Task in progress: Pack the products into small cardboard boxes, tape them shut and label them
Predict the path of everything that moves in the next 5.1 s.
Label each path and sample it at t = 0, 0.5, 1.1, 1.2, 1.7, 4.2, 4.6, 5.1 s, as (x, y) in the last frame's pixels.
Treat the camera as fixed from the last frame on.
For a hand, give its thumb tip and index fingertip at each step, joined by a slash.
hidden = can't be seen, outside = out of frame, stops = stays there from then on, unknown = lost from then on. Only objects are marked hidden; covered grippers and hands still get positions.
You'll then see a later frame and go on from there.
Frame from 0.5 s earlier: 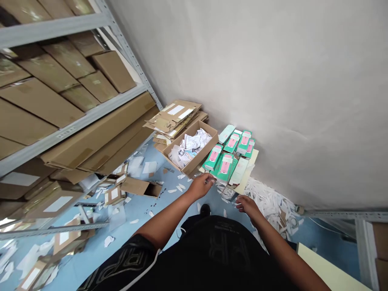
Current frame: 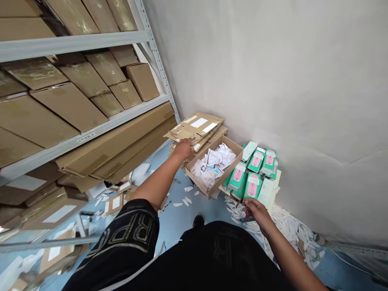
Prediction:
small brown cardboard box with white labels: (199, 126) (197, 126) (208, 120) (217, 117) (296, 202) outside outside outside
left hand: (194, 149)/(192, 140) (191, 141)/(192, 139) (185, 127)/(187, 127) (185, 125)/(187, 125) (231, 155)/(229, 158) outside outside outside
right hand: (245, 202)/(243, 201) (220, 187)/(222, 188) (218, 183)/(220, 185) (223, 177)/(227, 176) (309, 217)/(330, 214) outside outside outside

